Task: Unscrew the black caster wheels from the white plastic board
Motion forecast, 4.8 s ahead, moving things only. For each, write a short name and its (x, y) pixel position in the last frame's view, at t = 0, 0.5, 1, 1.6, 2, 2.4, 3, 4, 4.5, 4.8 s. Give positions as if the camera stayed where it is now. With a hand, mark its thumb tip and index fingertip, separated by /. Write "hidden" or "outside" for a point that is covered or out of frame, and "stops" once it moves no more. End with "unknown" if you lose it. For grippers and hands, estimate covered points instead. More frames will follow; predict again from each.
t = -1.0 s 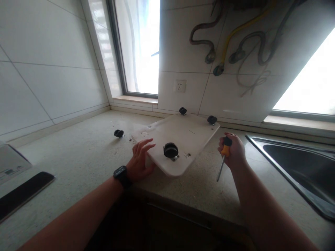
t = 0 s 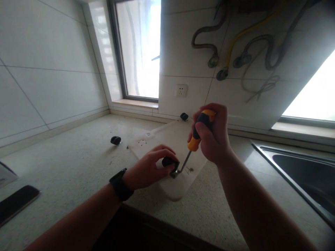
orange and black screwdriver: (194, 143) (193, 144) (193, 143) (193, 143) (192, 144) (192, 141) (193, 141) (189, 139) stops
left hand: (173, 169)/(178, 163) (171, 165)/(180, 163) (177, 162)/(186, 159) (181, 162)/(187, 158) (182, 162)/(187, 159) (185, 159)/(191, 155) (186, 159)/(190, 156) (184, 156)/(189, 153) (185, 158)/(185, 156) (185, 159)/(184, 157)
right hand: (196, 125)/(202, 111) (195, 126)/(201, 110) (194, 125)/(199, 109) (192, 126)/(200, 109) (192, 126)/(200, 108) (186, 122)/(202, 113) (191, 117)/(201, 113) (191, 129)/(192, 107) (189, 124)/(190, 107) (183, 127)/(188, 110)

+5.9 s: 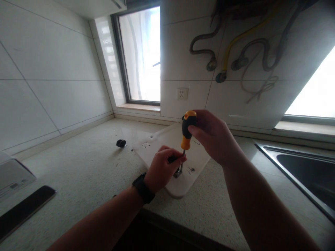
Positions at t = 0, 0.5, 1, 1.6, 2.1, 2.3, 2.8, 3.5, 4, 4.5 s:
left hand: (186, 158)/(184, 158) (185, 156)/(185, 156) (186, 158)/(189, 156) (188, 157)/(182, 158) (188, 156)/(191, 154) (190, 157)/(187, 158) (190, 158)/(181, 159) (189, 157)/(188, 157) (190, 158)/(181, 159) (189, 159)/(191, 158)
right hand: (187, 128)/(187, 116) (181, 130)/(183, 120) (195, 131)/(188, 118) (185, 130)/(189, 112) (192, 127)/(190, 107) (186, 126)/(187, 110) (180, 132)/(189, 113) (185, 129)/(188, 112) (180, 135)/(186, 116) (189, 132)/(191, 108)

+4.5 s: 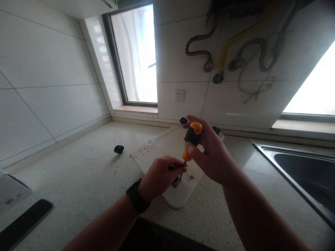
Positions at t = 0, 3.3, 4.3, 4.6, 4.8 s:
orange and black screwdriver: (188, 152) (206, 149) (182, 160) (184, 164) (185, 164)
black caster wheel: (174, 171) (166, 174) (170, 175) stops
left hand: (187, 169)/(189, 168) (129, 144)/(129, 145) (179, 180)/(182, 174) (171, 176)/(180, 174) (168, 173)/(178, 171)
right hand: (186, 144)/(187, 119) (201, 133)/(229, 111) (175, 157)/(193, 135) (177, 159)/(198, 139) (179, 161)/(200, 140)

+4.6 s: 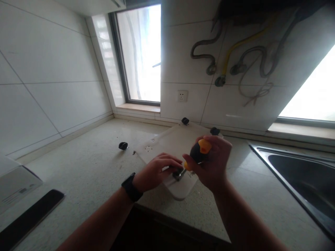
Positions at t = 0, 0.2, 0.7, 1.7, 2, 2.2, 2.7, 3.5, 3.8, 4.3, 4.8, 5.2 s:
orange and black screwdriver: (192, 160) (192, 160) (182, 159) (187, 158) (186, 158) (185, 158) (184, 158) (185, 156) (187, 158) (186, 159) (187, 156) (186, 153)
left hand: (177, 171)/(185, 169) (174, 168)/(183, 166) (182, 170)/(187, 169) (186, 167)/(183, 168) (185, 169)/(184, 165) (184, 169)/(187, 167) (185, 168)/(180, 170) (187, 166)/(185, 167) (191, 169)/(180, 170) (186, 169)/(189, 166) (192, 170)/(181, 169) (184, 154)/(189, 147)
right hand: (185, 156)/(205, 139) (186, 157)/(207, 140) (174, 154)/(187, 142) (181, 144)/(189, 141) (189, 148)/(184, 137) (188, 149)/(182, 137) (189, 146)/(182, 132) (177, 141)/(182, 133) (174, 145)/(189, 142) (194, 155)/(177, 136) (180, 156)/(188, 136) (185, 151)/(187, 132)

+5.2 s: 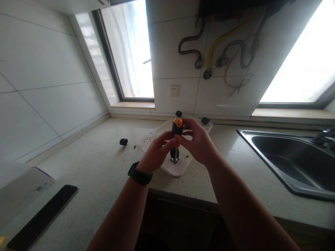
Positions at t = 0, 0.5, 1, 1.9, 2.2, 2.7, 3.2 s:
orange and black screwdriver: (177, 138) (180, 138) (179, 141) (179, 140) (185, 138) (198, 141) (206, 143)
left hand: (176, 139)/(180, 133) (183, 146)/(180, 138) (179, 154)/(182, 152) (177, 155)/(178, 152) (169, 155)/(172, 154) (172, 167)/(172, 163) (142, 150)/(142, 150)
right hand: (176, 136)/(177, 122) (175, 134)/(178, 122) (174, 130)/(178, 121) (174, 132)/(177, 117) (186, 126)/(192, 113) (211, 127)/(216, 121) (225, 136)/(227, 135)

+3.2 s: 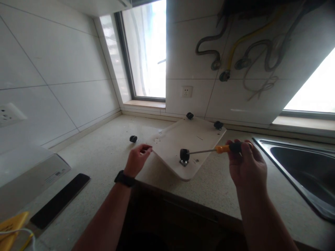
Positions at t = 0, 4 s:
orange and black screwdriver: (221, 149) (246, 195)
left hand: (152, 149)/(152, 149) (148, 138)/(151, 138)
right hand: (244, 144)/(246, 143) (256, 178)/(258, 174)

